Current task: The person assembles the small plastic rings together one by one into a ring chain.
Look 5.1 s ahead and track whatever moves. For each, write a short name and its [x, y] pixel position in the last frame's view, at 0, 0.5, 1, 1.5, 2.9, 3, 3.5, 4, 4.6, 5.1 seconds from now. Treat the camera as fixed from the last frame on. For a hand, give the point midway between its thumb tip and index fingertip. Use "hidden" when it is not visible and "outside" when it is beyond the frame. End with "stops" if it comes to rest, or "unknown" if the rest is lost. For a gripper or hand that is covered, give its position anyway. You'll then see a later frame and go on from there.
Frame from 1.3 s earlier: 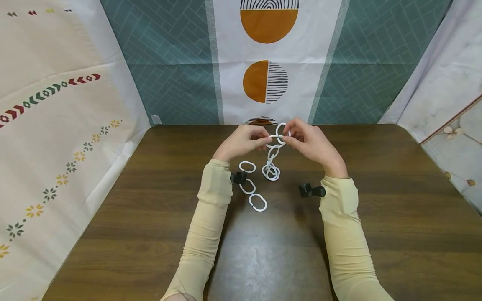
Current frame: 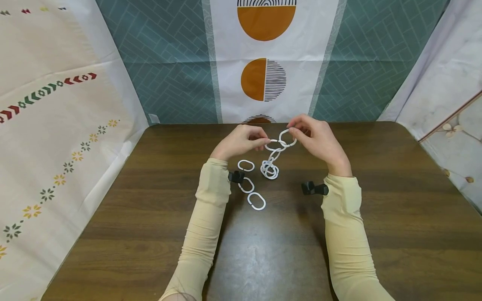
white plastic ring chain: [272, 159] [278, 166] [275, 169] [271, 167] [269, 166] [270, 167] [268, 167] [265, 162] [269, 168] [270, 168]
white plastic ring: [288, 138] [288, 145] [283, 148] [273, 143] [269, 147] [269, 147] [267, 147] [267, 147] [267, 143] [269, 143]
white plastic ring: [257, 201] [257, 201] [257, 201] [257, 201] [257, 201] [256, 201] [260, 201] [267, 192] [282, 155] [279, 154]
left hand: [266, 143] [273, 145] [275, 151] [265, 145] [261, 148] [262, 149] [260, 149] [260, 148] [260, 145] [262, 144]
right hand: [288, 129] [284, 134] [277, 139] [279, 137] [253, 204] [253, 204] [256, 205] [261, 187] [282, 151] [279, 151]

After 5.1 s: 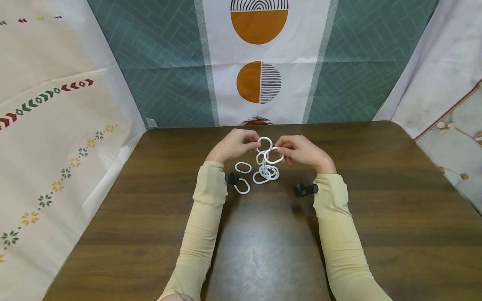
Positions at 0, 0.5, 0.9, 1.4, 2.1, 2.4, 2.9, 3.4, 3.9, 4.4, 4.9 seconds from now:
white plastic ring: [264, 145] [265, 145] [268, 147] [269, 148] [270, 155] [270, 158] [270, 159] [266, 157] stops
white plastic ring: [275, 156] [276, 155] [275, 154] [276, 149] [275, 146] [274, 149] [272, 149] [268, 146] [262, 142] stops
right hand: [274, 152] [275, 152] [276, 152] [278, 146] [279, 147] [278, 149] [277, 149] [278, 147] [254, 169] [235, 185] [241, 189]

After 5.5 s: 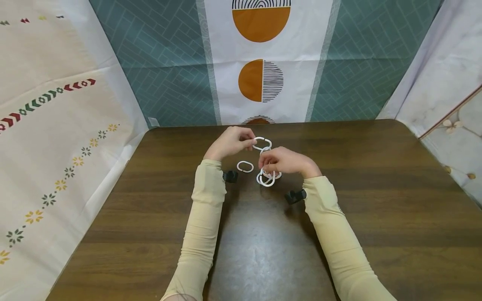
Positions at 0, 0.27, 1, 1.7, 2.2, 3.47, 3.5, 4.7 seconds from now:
white plastic ring chain: [270, 171] [269, 170] [269, 169] [269, 170] [270, 170] [270, 170] [270, 170] [272, 161]
white plastic ring: [262, 144] [263, 145] [268, 152] [270, 154] [271, 155] [266, 159] [266, 160] [265, 155]
white plastic ring: [267, 177] [277, 163] [278, 152] [276, 152] [277, 152] [267, 149] [267, 149] [271, 147]
left hand: [253, 144] [255, 145] [260, 151] [262, 152] [264, 155] [257, 152] [256, 152] [262, 147]
right hand: [260, 169] [270, 154] [275, 143] [274, 142] [273, 142] [266, 144] [266, 144] [247, 177]

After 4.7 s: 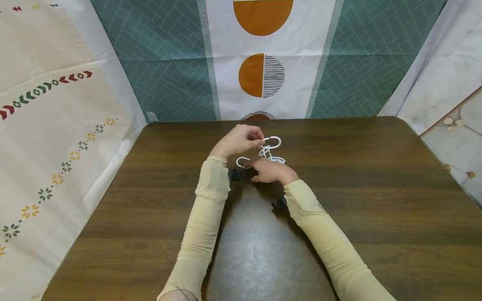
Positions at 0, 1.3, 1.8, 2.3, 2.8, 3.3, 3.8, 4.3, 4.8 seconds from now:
white plastic ring chain: [272, 157] [273, 173] [278, 165] [279, 166] [279, 167] [278, 165] [277, 165] [273, 162] [261, 162]
white plastic ring: [264, 151] hidden hidden hidden hidden hidden hidden [262, 151] [247, 138]
white plastic ring: [271, 143] [270, 150] [270, 151] [272, 155] [272, 156] [269, 157] [263, 154] [258, 138] [242, 123]
white plastic ring: [244, 163] [266, 181] [279, 156] [280, 155] [278, 155] [276, 147] [269, 142] [260, 124] [243, 106]
left hand: [261, 143] [260, 148] [261, 151] [264, 153] [266, 154] [265, 149] [263, 144] [254, 125] [237, 107]
right hand: [246, 173] [259, 173] [272, 145] [274, 143] [273, 143] [272, 138] [270, 137] [278, 152] [275, 165]

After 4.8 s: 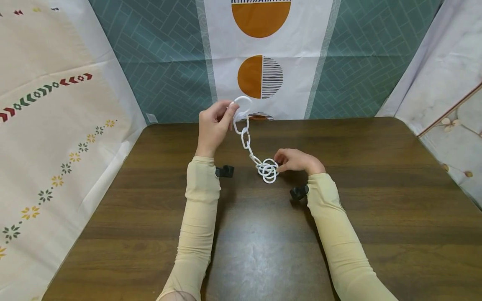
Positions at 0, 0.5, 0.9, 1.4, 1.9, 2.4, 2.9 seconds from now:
white plastic ring chain: [260, 162] [257, 161] [249, 158] [243, 162] [255, 156] [268, 157] [273, 162]
white plastic ring: hidden hidden [237, 145] [229, 145] [238, 144] [247, 148] [251, 158]
white plastic ring: [246, 139] [240, 137] [233, 137] [224, 133] [229, 135] [236, 140] [236, 156]
white plastic ring: [241, 124] [236, 122] [229, 122] [218, 119] [220, 121] [223, 129] [221, 152]
white plastic ring: [242, 107] [236, 106] [230, 105] [217, 101] [215, 105] [219, 115] [207, 147]
left hand: [236, 108] [230, 107] [223, 106] [211, 103] [210, 105] [213, 117] [202, 147]
right hand: [274, 165] [273, 168] [272, 165] [280, 166] [303, 163] [327, 165] [339, 165]

